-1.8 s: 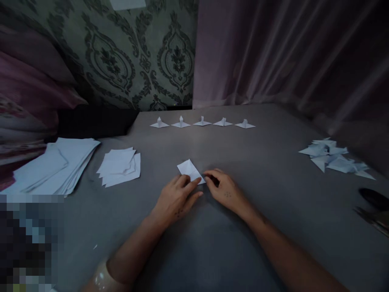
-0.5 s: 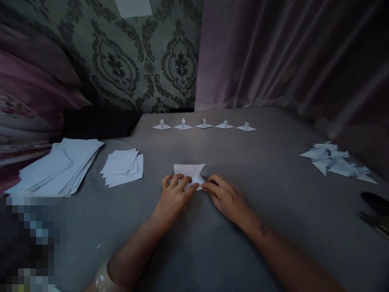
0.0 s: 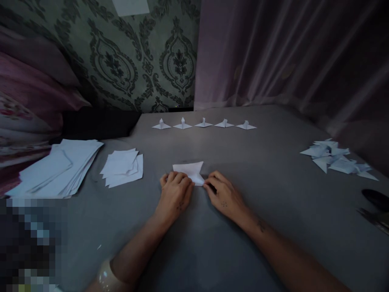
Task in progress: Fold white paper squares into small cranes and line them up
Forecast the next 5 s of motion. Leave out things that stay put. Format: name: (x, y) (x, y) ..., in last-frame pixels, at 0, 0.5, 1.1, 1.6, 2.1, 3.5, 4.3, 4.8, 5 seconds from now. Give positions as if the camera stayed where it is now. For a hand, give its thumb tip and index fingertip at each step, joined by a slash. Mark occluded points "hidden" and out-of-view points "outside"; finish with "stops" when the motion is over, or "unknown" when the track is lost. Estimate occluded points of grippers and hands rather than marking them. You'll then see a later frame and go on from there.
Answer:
white folded paper crane: (190, 172) (190, 170) (194, 169) (197, 170) (194, 171) (194, 169) (194, 170) (194, 181) (195, 181)
left hand: (193, 183)/(192, 185) (186, 184)/(189, 174) (188, 180)/(188, 178) (191, 187)/(198, 183) (193, 189)/(198, 187) (196, 191)/(202, 182) (187, 183)/(189, 173) (193, 196)/(199, 194) (195, 196)/(196, 196)
right hand: (206, 185)/(204, 186) (211, 191)/(198, 187) (212, 198)/(199, 187) (210, 196)/(196, 187) (210, 191)/(200, 187) (207, 182)/(202, 176) (207, 181)/(200, 179) (210, 192)/(203, 193) (209, 193)/(206, 195)

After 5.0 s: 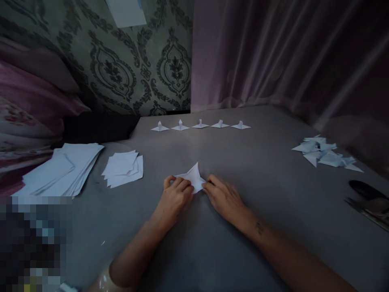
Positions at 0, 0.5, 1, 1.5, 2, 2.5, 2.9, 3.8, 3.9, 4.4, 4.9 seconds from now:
left hand: (193, 192)/(195, 192) (190, 187)/(190, 181) (186, 182)/(184, 170) (196, 194)/(201, 189) (206, 200)/(210, 187) (191, 185)/(192, 180) (190, 189)/(195, 187) (194, 187)/(195, 181) (190, 188)/(192, 176) (184, 182)/(182, 180) (188, 185)/(193, 179)
right hand: (207, 189)/(203, 191) (207, 185)/(205, 186) (210, 197)/(199, 194) (218, 198)/(203, 196) (220, 186)/(213, 190) (204, 185)/(201, 179) (207, 186)/(200, 186) (208, 189)/(202, 191) (210, 192)/(201, 193) (210, 196)/(196, 190) (208, 195)/(196, 191)

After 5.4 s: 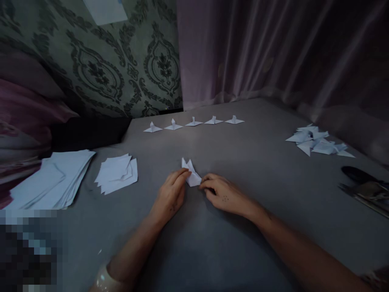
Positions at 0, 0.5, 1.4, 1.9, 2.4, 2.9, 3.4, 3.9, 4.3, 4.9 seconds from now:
white folded paper crane: (191, 174) (189, 174) (182, 180) (172, 168) (180, 165) (185, 169) (184, 170) (185, 175) (186, 188) (188, 186)
left hand: (182, 183)/(192, 173) (182, 180)/(186, 176) (162, 192)/(169, 179) (162, 172)/(166, 172) (169, 165)/(167, 161) (176, 178)/(177, 170) (179, 182)/(183, 175) (180, 181)/(182, 177) (185, 180)/(181, 185) (185, 180)/(182, 178)
right hand: (208, 190)/(197, 191) (206, 183)/(199, 183) (201, 186)/(192, 183) (182, 168)/(183, 160) (192, 171)/(188, 163) (196, 172)/(190, 168) (194, 177)/(186, 174) (192, 178)/(185, 179) (190, 177)/(189, 178) (190, 181)/(195, 178)

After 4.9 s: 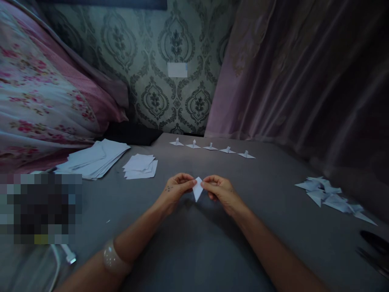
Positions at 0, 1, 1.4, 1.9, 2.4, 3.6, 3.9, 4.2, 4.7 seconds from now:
white folded paper crane: (198, 188) (201, 178) (200, 183) (198, 184) (200, 190) stops
left hand: (197, 181)/(194, 181) (198, 182)/(198, 179) (199, 181)/(197, 177) (198, 185)/(197, 186) (195, 190)/(200, 192) (197, 185)/(196, 188) stops
right hand: (201, 183)/(205, 184) (202, 180)/(202, 179) (202, 178)/(201, 178) (199, 185)/(199, 187) (208, 190)/(202, 192) (205, 186)/(205, 189) stops

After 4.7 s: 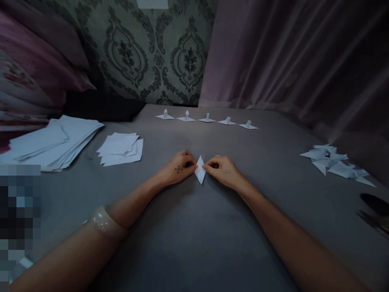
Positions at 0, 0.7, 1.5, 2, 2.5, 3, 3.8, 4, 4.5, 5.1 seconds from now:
white folded paper crane: (201, 170) (200, 170) (200, 170) (197, 160) (202, 174) stops
left hand: (197, 167)/(195, 170) (196, 168)/(193, 169) (207, 182)/(198, 173) (195, 154)/(195, 164) (196, 173)/(202, 169) (197, 175)/(202, 171) (200, 172)/(201, 174) stops
right hand: (204, 166)/(204, 169) (204, 167)/(206, 169) (213, 173)/(203, 172) (211, 161)/(212, 156) (207, 168)/(204, 167) (208, 177)/(204, 174) (209, 174)/(208, 175) stops

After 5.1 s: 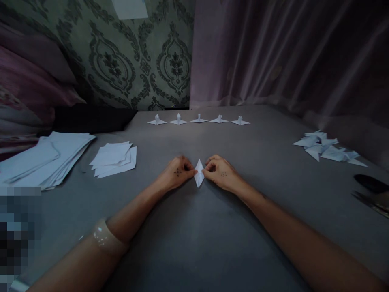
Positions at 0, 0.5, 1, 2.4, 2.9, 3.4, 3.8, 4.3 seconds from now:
white folded paper crane: (199, 173) (199, 173) (199, 173) (198, 155) (200, 164) (198, 169) (195, 165) (194, 167)
left hand: (195, 171)/(192, 174) (193, 176)/(202, 175) (185, 172)/(192, 175) (197, 166)/(196, 163) (197, 163)/(194, 158) (201, 167)/(197, 169) (199, 163)/(195, 162) (197, 162)/(198, 163)
right hand: (204, 171)/(205, 175) (209, 175)/(198, 173) (213, 181)/(204, 180) (207, 160)/(204, 158) (206, 161)/(202, 163) (202, 165)/(200, 164) (199, 164)/(195, 160) (195, 171)/(195, 169)

